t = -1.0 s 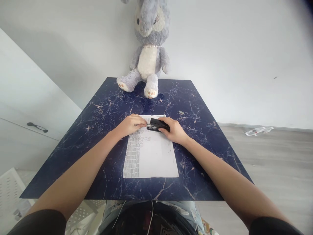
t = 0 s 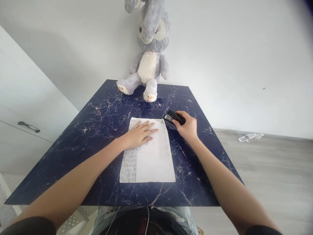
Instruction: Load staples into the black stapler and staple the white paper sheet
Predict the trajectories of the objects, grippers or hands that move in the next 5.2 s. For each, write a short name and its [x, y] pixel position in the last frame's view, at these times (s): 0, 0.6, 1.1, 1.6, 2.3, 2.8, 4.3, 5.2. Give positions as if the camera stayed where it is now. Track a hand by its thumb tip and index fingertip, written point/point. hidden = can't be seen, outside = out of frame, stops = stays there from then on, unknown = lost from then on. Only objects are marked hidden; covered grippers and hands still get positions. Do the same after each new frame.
black stapler: [174, 118] [165, 128] [158, 130] [158, 131] [159, 131] [162, 129] [190, 141] [104, 142]
white paper sheet: [148, 151] [148, 151] [148, 151] [148, 151] [148, 151] [148, 151] [179, 156] [129, 153]
left hand: [151, 136]/[157, 128] [152, 141]/[162, 136] [154, 142]/[163, 137] [153, 142]/[162, 137] [153, 141]/[162, 136] [153, 141]/[162, 136] [124, 111]/[127, 117] [88, 109]/[91, 109]
right hand: [174, 120]/[174, 114] [170, 130]/[167, 124] [165, 123]/[163, 126] [164, 121]/[166, 130] [161, 125]/[164, 129] [166, 120]/[170, 128] [193, 130]/[186, 129] [120, 124]/[122, 114]

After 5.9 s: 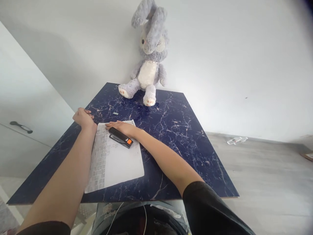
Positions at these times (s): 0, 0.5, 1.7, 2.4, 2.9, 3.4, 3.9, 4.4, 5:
black stapler: [121, 138] [121, 138] [155, 132] [155, 135] [154, 135] [154, 132] [153, 126] [158, 130] [155, 134]
white paper sheet: [115, 155] [150, 158] [150, 150] stops
silver staple strip: hidden hidden hidden hidden hidden hidden hidden [138, 115] [155, 131]
left hand: [86, 111]/[86, 112] [110, 110]/[111, 115] [141, 124]/[141, 118] [141, 121]/[145, 115] [138, 114]/[143, 113] [136, 112]/[144, 113] [146, 120]/[148, 118] [136, 112]/[137, 113] [153, 137]/[156, 139]
right hand: [113, 132]/[104, 131] [147, 134]/[138, 131] [153, 135]/[150, 127] [163, 138]/[154, 129] [162, 138]/[154, 129] [157, 137]/[152, 127] [158, 134]/[149, 130] [159, 133]/[158, 127] [156, 137]/[152, 135]

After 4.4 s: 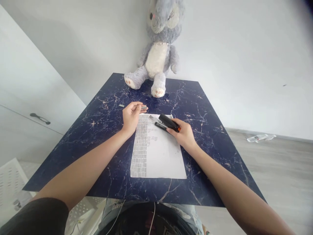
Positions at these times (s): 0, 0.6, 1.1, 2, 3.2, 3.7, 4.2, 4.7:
silver staple strip: [121, 106] [121, 106] [121, 106] [142, 111] [151, 125] hidden hidden hidden
silver staple strip: [144, 106] [165, 126] [198, 118] stops
left hand: [143, 104]/[144, 104] [161, 133]/[165, 136] [118, 104]/[117, 100] [145, 109]/[145, 108] [152, 127]/[153, 126] stops
right hand: [169, 128]/[168, 121] [166, 133]/[161, 130] [200, 118]/[197, 117] [190, 115]/[186, 114] [165, 132]/[164, 126] [168, 129]/[166, 124] stops

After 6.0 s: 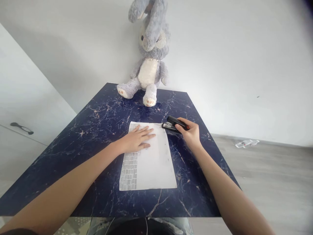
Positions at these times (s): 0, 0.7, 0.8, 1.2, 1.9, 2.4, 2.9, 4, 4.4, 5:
black stapler: [175, 125] [170, 130] [169, 132] [165, 133] [164, 131] [162, 132] [162, 132] [179, 129] [181, 127] [147, 143]
white paper sheet: [147, 156] [147, 156] [147, 156] [143, 164] stops
left hand: [150, 144]/[155, 134] [155, 151]/[162, 142] [155, 151]/[163, 142] [159, 151]/[165, 140] [160, 152]/[167, 140] [160, 152]/[166, 141] [160, 152]/[166, 140] [159, 151]/[163, 137] [160, 150]/[163, 133] [120, 111]/[114, 121]
right hand: [176, 125]/[176, 120] [173, 132]/[171, 126] [172, 133]/[170, 127] [166, 129]/[165, 130] [167, 126]/[167, 134] [165, 127]/[167, 133] [167, 125]/[167, 132] [180, 121]/[179, 129] [174, 125]/[179, 130] [145, 147]/[147, 145]

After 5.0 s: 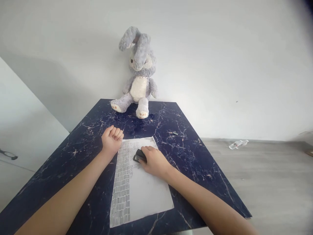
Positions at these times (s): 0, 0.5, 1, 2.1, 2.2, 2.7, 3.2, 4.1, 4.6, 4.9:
black stapler: [141, 157] [181, 162] [126, 177] [126, 177] [126, 177] [142, 167] [145, 162] [151, 156] [147, 153] [152, 155]
white paper sheet: [139, 179] [175, 175] [169, 171] [133, 175] [144, 173] [143, 175] stops
left hand: [115, 126]/[109, 137] [118, 127]/[112, 137] [73, 124]/[73, 136] [81, 126]/[79, 137] [87, 125]/[84, 136] [135, 136]/[132, 146] [133, 134]/[134, 143] [131, 131]/[136, 136] [140, 139]/[140, 139] [122, 130]/[126, 131]
right hand: [141, 160]/[142, 158] [181, 154]/[180, 150] [162, 142]/[162, 134] [129, 148]/[122, 142] [137, 147]/[130, 141] [150, 166]/[149, 158] [160, 158]/[148, 150] [157, 150]/[146, 142] [153, 148]/[142, 145] [153, 155]/[150, 150]

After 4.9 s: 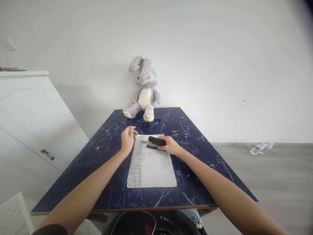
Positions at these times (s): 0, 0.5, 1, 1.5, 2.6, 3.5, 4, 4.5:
silver staple strip: [134, 129] [154, 138] [155, 139] [176, 131] stops
silver staple strip: [126, 130] [126, 130] [126, 130] [126, 130] [145, 135] [149, 140] hidden hidden
left hand: [133, 127]/[136, 128] [148, 140]/[149, 143] [152, 140]/[151, 140] [129, 133]/[130, 129] [147, 136]/[144, 135] [150, 141]/[150, 140] [152, 144]/[151, 142] [152, 145]/[151, 142]
right hand: [159, 147]/[156, 144] [153, 142]/[154, 138] [158, 137]/[157, 138] [178, 131]/[179, 132] [160, 144]/[160, 141] stops

